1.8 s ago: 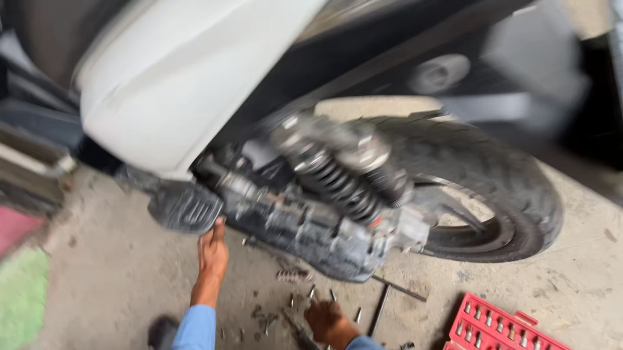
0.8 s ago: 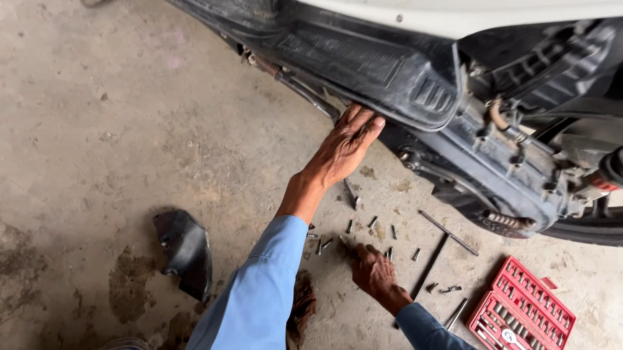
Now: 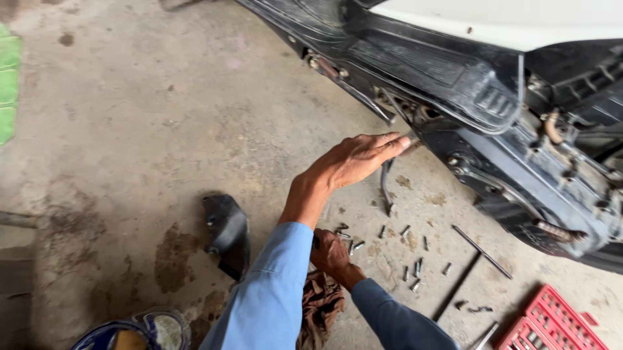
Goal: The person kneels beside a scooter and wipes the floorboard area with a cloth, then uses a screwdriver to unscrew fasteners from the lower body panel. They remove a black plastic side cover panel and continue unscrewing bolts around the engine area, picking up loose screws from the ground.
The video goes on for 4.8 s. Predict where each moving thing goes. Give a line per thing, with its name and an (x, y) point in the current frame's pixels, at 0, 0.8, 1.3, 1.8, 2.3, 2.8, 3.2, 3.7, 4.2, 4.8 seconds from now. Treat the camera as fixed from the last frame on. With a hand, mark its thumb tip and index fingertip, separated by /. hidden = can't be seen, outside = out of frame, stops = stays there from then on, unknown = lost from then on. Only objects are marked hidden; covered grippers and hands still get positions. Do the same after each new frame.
black-handled socket screwdriver: (316, 243) (326, 255) (376, 249) (372, 243) (396, 215) (419, 183) (416, 183) (403, 199) stops
left hand: (404, 144)/(399, 140) (375, 150)/(368, 158) (386, 154)/(374, 161) (387, 171)/(359, 186) (382, 170)/(366, 161) (402, 163)/(396, 166) (398, 136)/(392, 143) (399, 124)/(398, 129) (403, 125)/(402, 128) (406, 128)/(406, 132)
right hand: (303, 237)/(308, 235) (318, 251)/(321, 256) (363, 241)/(366, 256) (360, 240)/(365, 253) (387, 203)/(384, 207) (412, 172)/(410, 173) (420, 162)/(412, 164) (409, 180)/(413, 149) stops

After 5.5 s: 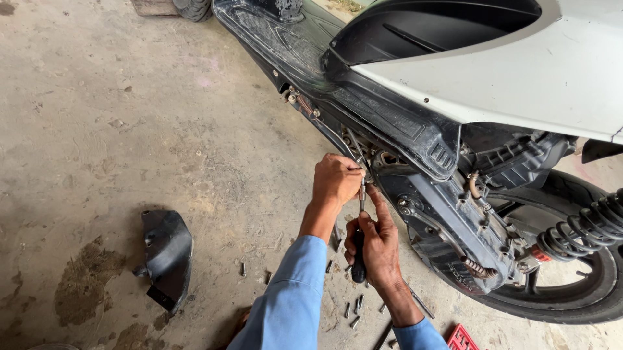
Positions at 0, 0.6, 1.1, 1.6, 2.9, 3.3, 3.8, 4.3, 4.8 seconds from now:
black-handled socket screwdriver: (359, 233) (352, 229) (333, 234) (361, 221) (380, 204) stops
small metal bolt: (363, 179) (356, 166) (340, 171) (381, 169) hidden hidden hidden hidden hidden
left hand: (364, 170)/(364, 176) (356, 173)/(353, 177) (340, 177)/(338, 179) (371, 175)/(371, 173) (389, 163)/(393, 161) (389, 163)/(390, 162) (389, 165)/(392, 163) stops
right hand: (365, 215)/(371, 187) (354, 211)/(360, 185) (339, 205)/(343, 188) (375, 195)/(377, 184) (401, 175)/(400, 170) (402, 172)/(400, 169) (401, 174)/(399, 173) (404, 174)/(401, 173) (405, 172)/(404, 172)

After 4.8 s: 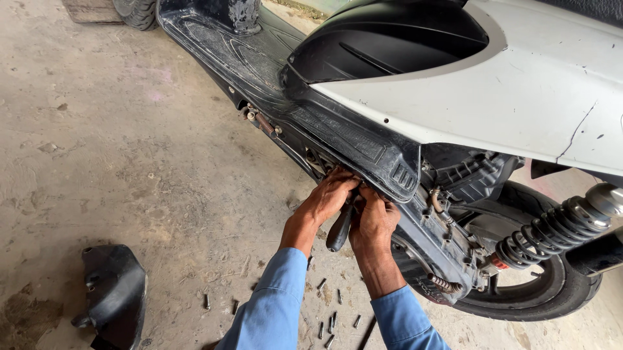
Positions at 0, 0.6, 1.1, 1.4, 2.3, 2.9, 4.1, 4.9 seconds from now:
black-handled socket screwdriver: (345, 217) (348, 215) (347, 216) (347, 218) (353, 217) (337, 205) (325, 188) (332, 189)
left hand: (355, 178)/(358, 173) (354, 178)/(358, 176) (358, 178)/(361, 173) (360, 177)/(361, 172) (364, 170)/(365, 176) (336, 172)/(332, 189) (330, 206)/(314, 188) (333, 199)/(325, 199)
right hand: (367, 187)/(366, 187) (367, 186)/(371, 181) (369, 188)/(370, 186) (371, 188)/(369, 187) (373, 186)/(374, 183) (364, 176)/(369, 172) (337, 185)/(328, 189) (344, 185)/(327, 194)

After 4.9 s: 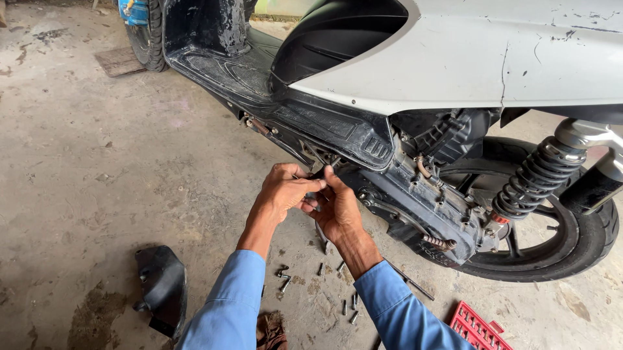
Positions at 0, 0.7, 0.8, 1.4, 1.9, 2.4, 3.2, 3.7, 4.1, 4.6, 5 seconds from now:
left hand: (321, 181)/(316, 184) (314, 169)/(313, 186) (316, 171)/(314, 182) (322, 183)/(308, 175) (307, 164)/(314, 177) (327, 180)/(314, 178) (323, 178)/(311, 178) (315, 165)/(318, 186) (330, 178)/(316, 180) (318, 165)/(320, 182) (330, 176)/(324, 181)
right hand: (330, 168)/(317, 178) (327, 173)/(325, 175) (329, 174)/(322, 175) (321, 163)/(319, 175) (325, 171)/(325, 173) (324, 158)/(321, 178) (330, 160)/(325, 179) (332, 168)/(321, 168) (332, 161)/(324, 176) (337, 165)/(321, 168) (336, 157)/(332, 178)

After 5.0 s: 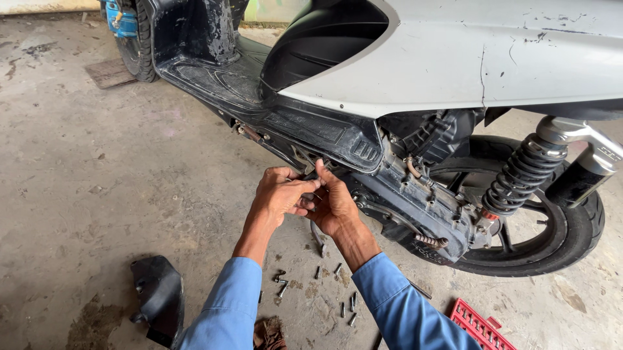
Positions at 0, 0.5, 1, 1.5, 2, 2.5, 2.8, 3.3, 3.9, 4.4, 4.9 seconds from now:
right hand: (322, 162)/(318, 183) (324, 169)/(310, 171) (318, 167)/(314, 177) (323, 166)/(313, 176) (325, 172)/(316, 174) (324, 165)/(317, 180) (324, 167)/(320, 177) (328, 163)/(320, 179) (328, 169)/(313, 171) (324, 165)/(318, 177) (325, 163)/(317, 178)

